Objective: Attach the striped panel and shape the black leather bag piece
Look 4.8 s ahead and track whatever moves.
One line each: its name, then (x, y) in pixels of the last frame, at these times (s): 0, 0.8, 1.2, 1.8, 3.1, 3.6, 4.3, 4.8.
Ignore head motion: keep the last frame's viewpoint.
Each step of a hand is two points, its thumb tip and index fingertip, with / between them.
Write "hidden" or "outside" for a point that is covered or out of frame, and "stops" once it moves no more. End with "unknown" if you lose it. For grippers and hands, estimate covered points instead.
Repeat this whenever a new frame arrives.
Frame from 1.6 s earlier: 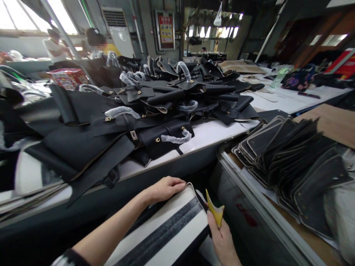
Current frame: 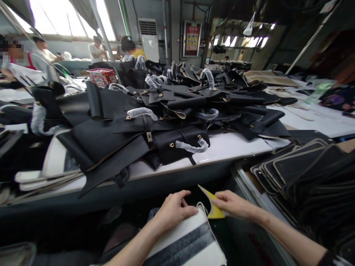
black leather bag with striped panel: (186, 244) (185, 242) (185, 245) (175, 256) hidden hidden outside outside
yellow plastic scraper: (214, 207) (209, 203) (210, 208) (209, 216) (114, 244) (104, 251) (105, 250) (108, 251)
left hand: (197, 211)/(191, 193) (198, 209)/(195, 212) (197, 207)/(193, 216) (197, 208)/(191, 215) unknown
right hand: (211, 202)/(218, 212) (192, 191)/(204, 193) (192, 192)/(203, 197) (194, 196)/(204, 205) (91, 234)/(119, 227) (68, 259)/(103, 237) outside/(101, 241) outside/(102, 242)

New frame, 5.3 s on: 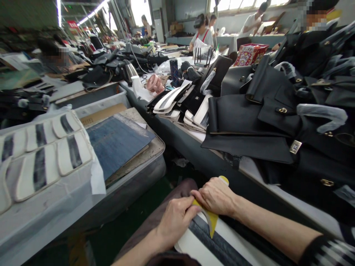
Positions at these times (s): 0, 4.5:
black leather bag with striped panel: (216, 245) outside
left hand: (200, 205)/(198, 214) (219, 221)/(223, 207)
right hand: (192, 191)/(206, 200) (191, 262)/(176, 242)

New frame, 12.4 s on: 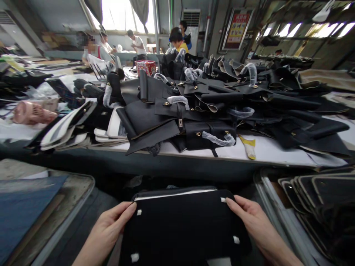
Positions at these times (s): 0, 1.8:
black leather bag with striped panel: (183, 228) (182, 212)
left hand: (139, 205)/(145, 209) (135, 196)/(138, 195)
right hand: (226, 200)/(221, 205) (215, 191)/(214, 187)

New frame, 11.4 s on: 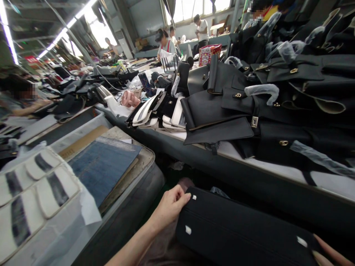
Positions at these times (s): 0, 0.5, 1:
black leather bag with striped panel: (244, 233) (237, 241) (236, 238)
left hand: (190, 194)/(183, 201) (192, 204)/(186, 203) (191, 207)/(190, 201)

